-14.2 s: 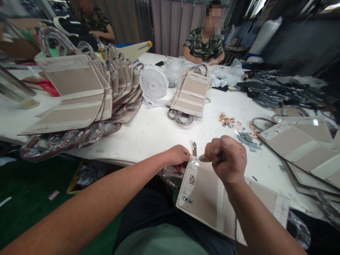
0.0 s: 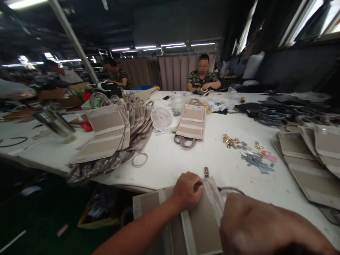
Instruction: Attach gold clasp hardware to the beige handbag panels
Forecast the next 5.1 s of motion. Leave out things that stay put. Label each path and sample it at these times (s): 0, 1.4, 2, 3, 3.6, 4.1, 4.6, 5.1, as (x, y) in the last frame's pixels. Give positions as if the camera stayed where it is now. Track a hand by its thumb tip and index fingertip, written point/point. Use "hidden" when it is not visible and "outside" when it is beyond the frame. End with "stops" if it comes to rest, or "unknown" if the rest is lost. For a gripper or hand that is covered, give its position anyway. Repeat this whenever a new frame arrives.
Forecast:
beige handbag panel with handles: (178, 223) (182, 214) (181, 201) (180, 199) (183, 205) (184, 197) (183, 195) (181, 204)
metal hand tool with dark handle: hidden (237, 204) (230, 198) (232, 201) hidden hidden hidden hidden
left hand: (200, 187)/(202, 185) (212, 196)/(222, 186) (213, 191)/(220, 182) (212, 211)/(219, 189) (216, 209)/(221, 188) (215, 206)/(222, 187) (215, 207)/(221, 186) (217, 212)/(220, 187)
right hand: (221, 238)/(208, 213) (228, 201)/(229, 203) (229, 197)/(223, 192) (229, 195)/(222, 190) (229, 196)/(223, 189) (236, 189)/(230, 186) (266, 167)/(269, 170) (265, 169)/(267, 171)

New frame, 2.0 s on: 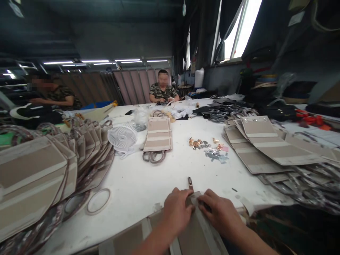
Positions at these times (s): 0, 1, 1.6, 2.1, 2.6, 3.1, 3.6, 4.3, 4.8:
beige handbag panel with handles: (159, 239) (158, 236) (161, 243) (161, 232) (160, 229) (160, 244) (162, 253) stops
metal hand tool with dark handle: (205, 206) (208, 208) hidden hidden hidden hidden hidden (203, 193) (206, 189)
small silver backing plate: hidden hidden hidden hidden hidden (225, 162) (195, 197) stops
left hand: (189, 207)/(194, 193) (194, 230)/(195, 201) (196, 226)/(196, 200) (194, 224)/(196, 199) (195, 224)/(195, 198) (197, 230)/(194, 199) (198, 231)/(194, 199) (194, 206)/(196, 201) (195, 204)/(197, 203)
right hand: (204, 206)/(198, 202) (203, 204)/(198, 201) (204, 205)/(198, 199) (207, 195)/(203, 193) (224, 162)/(227, 163) (224, 163)/(226, 164) (201, 201)/(202, 203) (200, 199)/(198, 200) (211, 162)/(214, 173)

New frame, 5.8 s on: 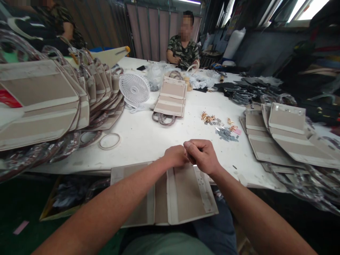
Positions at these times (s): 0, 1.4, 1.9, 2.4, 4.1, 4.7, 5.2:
beige handbag panel with handles: (162, 195) (163, 198) (159, 194) (155, 190) hidden hidden (153, 183)
metal hand tool with dark handle: (190, 156) hidden hidden (207, 173) hidden hidden (214, 144)
small silver backing plate: hidden (197, 172) (195, 166) (193, 160) stops
small silver clasp fitting: hidden hidden hidden hidden (221, 123) (214, 135) (204, 151)
left hand: (191, 160)/(190, 156) (194, 168)/(188, 167) unknown

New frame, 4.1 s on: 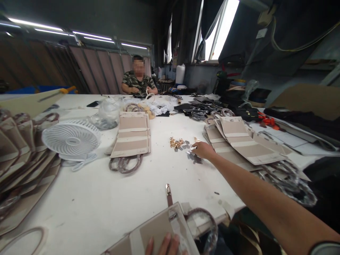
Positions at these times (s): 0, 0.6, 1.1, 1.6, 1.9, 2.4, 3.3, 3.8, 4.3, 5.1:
metal hand tool with dark handle: hidden hidden (191, 190) (192, 237) (192, 235) (191, 234) (193, 231) stops
small silver clasp fitting: (192, 148) (189, 169) (184, 204) (185, 251) (186, 250) (186, 249) stops

